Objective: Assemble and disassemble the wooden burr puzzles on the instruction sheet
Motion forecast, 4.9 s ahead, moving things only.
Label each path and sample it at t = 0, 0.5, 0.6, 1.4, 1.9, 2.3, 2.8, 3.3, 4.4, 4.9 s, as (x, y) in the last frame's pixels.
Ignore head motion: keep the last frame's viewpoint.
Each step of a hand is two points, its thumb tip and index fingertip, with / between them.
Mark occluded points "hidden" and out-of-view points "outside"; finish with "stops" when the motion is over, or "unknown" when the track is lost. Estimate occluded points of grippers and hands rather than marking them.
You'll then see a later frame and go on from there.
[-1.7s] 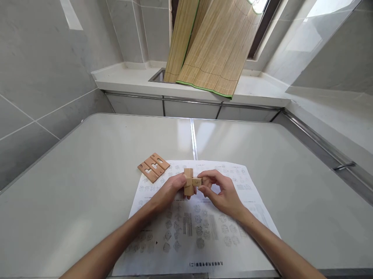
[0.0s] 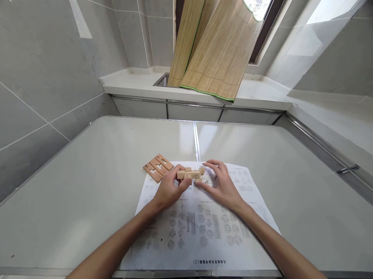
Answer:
light notched wooden block: (188, 174) (196, 185) (197, 186) (188, 179) (191, 184) (187, 188) (190, 186) (186, 189) (146, 199) (137, 191)
light notched wooden block: (200, 173) (198, 173) (198, 173) (198, 173) (196, 179) (195, 183) (196, 186) (192, 188) (153, 195) (143, 187)
light notched wooden block: (188, 175) (194, 181) (196, 181) (203, 179) (202, 183) (203, 183) (201, 185) (198, 187) (160, 190) (149, 181)
left hand: (191, 177)/(188, 180) (202, 190)/(191, 185) (202, 191)/(190, 184) (193, 190)/(187, 173) (195, 195)/(192, 175) (188, 201)/(190, 181) (195, 200)/(195, 176) (200, 199)/(196, 180) (162, 202)/(155, 183) (153, 188)/(141, 179)
right hand: (199, 182)/(203, 166) (201, 184)/(198, 181) (203, 183)/(200, 179) (209, 169)/(205, 175) (204, 176)/(197, 171) (203, 179)/(196, 176) (200, 182)/(194, 177) (203, 180)/(197, 175) (204, 177)/(200, 176) (204, 178)/(200, 177)

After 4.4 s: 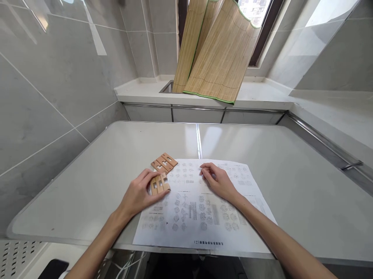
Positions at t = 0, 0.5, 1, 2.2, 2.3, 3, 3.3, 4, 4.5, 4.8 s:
light notched wooden block: (153, 186) (146, 181) (145, 178) (144, 176) stops
light notched wooden block: (159, 184) (151, 178) (149, 176) (149, 173) stops
light notched wooden block: (165, 182) (156, 175) (154, 173) stops
brown slotted wooden slat: (159, 167) (159, 167) (159, 167) (159, 167) (159, 167) (159, 167) (160, 167) (163, 167) (165, 167) (182, 172)
brown C-notched wooden slat: (164, 163) (164, 163) (164, 163) (164, 163) (164, 163) (164, 163) (165, 164) (164, 161) (172, 162) (190, 165)
brown slotted wooden slat: (170, 160) (170, 160) (170, 160) (170, 160) (170, 160) (170, 160) (168, 159) (168, 161) (176, 163) (194, 169)
left hand: (167, 191)/(161, 176) (159, 180)/(149, 173) (158, 175)/(146, 167) (194, 183)/(195, 185) (194, 183)/(195, 185) (186, 179)/(187, 182) (170, 166)/(169, 162) (166, 170)/(169, 161) (175, 173)/(179, 163) (190, 181)/(198, 169)

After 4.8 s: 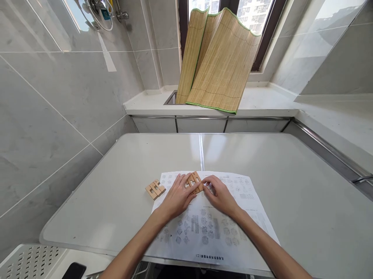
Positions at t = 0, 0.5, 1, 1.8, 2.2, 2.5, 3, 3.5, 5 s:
brown slotted wooden slat: (186, 185) (187, 188) (183, 181) (187, 182) (197, 187) (195, 190) (196, 191) (199, 186) (203, 194)
brown slotted wooden slat: (198, 181) (199, 182) (202, 184) (206, 183) (205, 182) (203, 184) (200, 190) (205, 183) (199, 194)
left hand: (194, 194)/(201, 183) (193, 196)/(190, 176) (173, 175)/(187, 174) (184, 181)/(187, 186) (192, 186)/(194, 195) (191, 185)/(190, 194) (192, 188)/(192, 194) (190, 185)/(194, 194) (195, 190)/(194, 197)
right hand: (205, 186)/(202, 185) (202, 193)/(198, 183) (202, 193)/(203, 187) (203, 190)/(206, 177) (208, 193)/(206, 176) (204, 198)/(203, 177) (201, 206)/(201, 180) (205, 196)/(206, 176) (197, 209)/(197, 180)

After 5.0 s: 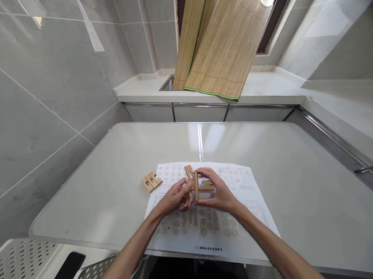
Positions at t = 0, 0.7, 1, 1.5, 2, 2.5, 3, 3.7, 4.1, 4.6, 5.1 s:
brown slotted wooden slat: (201, 186) (201, 186) (200, 186) (186, 170) (185, 169) (188, 173) (197, 192) (203, 205) (202, 204) (203, 208) (198, 215)
brown C-notched wooden slat: (189, 172) (189, 172) (189, 172) (189, 172) (182, 183) (195, 164) (193, 182) (194, 191) (194, 191) (189, 203) (187, 209)
brown slotted wooden slat: (196, 186) (196, 187) (195, 187) (181, 172) (181, 172) (182, 175) (189, 188) (192, 197) (191, 198) (200, 195) (200, 202)
left hand: (193, 183)/(192, 190) (194, 184)/(192, 190) (194, 185)/(192, 190) (179, 173)/(178, 180) (177, 174)/(179, 178) (177, 177)/(181, 179) (186, 182)/(188, 189) (192, 190)/(193, 197) (191, 189)/(193, 196) (192, 191)/(193, 197) (190, 193)/(190, 199)
right hand: (195, 202)/(196, 172) (195, 203)/(195, 173) (195, 204)/(195, 172) (197, 186)/(196, 176) (189, 180)/(191, 179) (203, 164)/(204, 168) (205, 174)/(201, 177) (202, 181)/(203, 184) (201, 180)/(199, 188) (196, 193)/(198, 196) (195, 202)/(199, 205)

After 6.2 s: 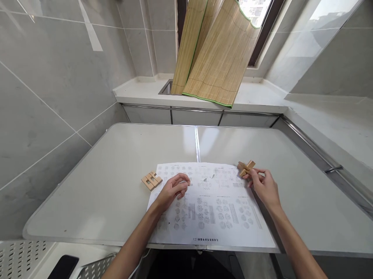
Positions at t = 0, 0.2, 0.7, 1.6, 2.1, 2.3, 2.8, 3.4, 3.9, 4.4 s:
light notched wooden block: (147, 183) (147, 183) (149, 185) (149, 180) (150, 183) (168, 184) (192, 193) (186, 193) (189, 192) (193, 199)
light notched wooden block: (152, 181) (152, 181) (152, 182) (153, 178) (155, 181) (174, 182) (199, 192) (197, 194) (197, 194) hidden
light notched wooden block: (156, 178) (156, 178) (156, 179) (156, 176) (160, 179) (178, 181) (204, 192) (203, 194) (209, 192) (194, 198)
left hand: (189, 183)/(188, 184) (192, 188)/(190, 188) (162, 186)/(152, 174) (162, 179)/(152, 169) (166, 184)/(155, 173) (182, 187)/(174, 174) (203, 200)/(202, 182) (193, 203)/(187, 182) (194, 203)/(188, 181) (196, 215)/(193, 189)
right hand: (250, 169)/(253, 172) (251, 177)/(256, 171) (253, 212)/(250, 209) (255, 208)/(252, 205) (256, 208)/(251, 206) (255, 207)/(250, 205) (255, 204)/(248, 203) (209, 207)/(206, 197) (209, 202)/(208, 196) (203, 205)/(199, 200)

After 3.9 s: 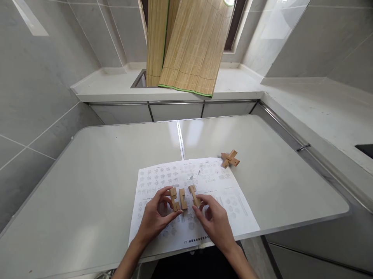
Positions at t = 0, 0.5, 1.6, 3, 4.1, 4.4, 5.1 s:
light notched wooden block: (174, 199) (178, 206) (166, 202) (164, 211) (167, 208) (171, 211) (171, 215)
light notched wooden block: (183, 199) hidden (181, 200) (177, 203) (178, 201) (181, 203) (180, 205)
light notched wooden block: (195, 196) (179, 208) (168, 197) (165, 203) (166, 200) (169, 203) (169, 208)
left hand: (181, 211)/(173, 188) (183, 225)/(178, 196) (175, 212)/(167, 191) (177, 219)/(168, 197) (179, 219)/(170, 198) (181, 221)/(173, 198) (169, 206)/(175, 199)
right hand: (195, 207)/(195, 200) (189, 213)/(184, 207) (184, 208)/(187, 200) (179, 213)/(175, 196) (182, 209)/(178, 196) (185, 205)/(181, 198) (178, 212)/(183, 199)

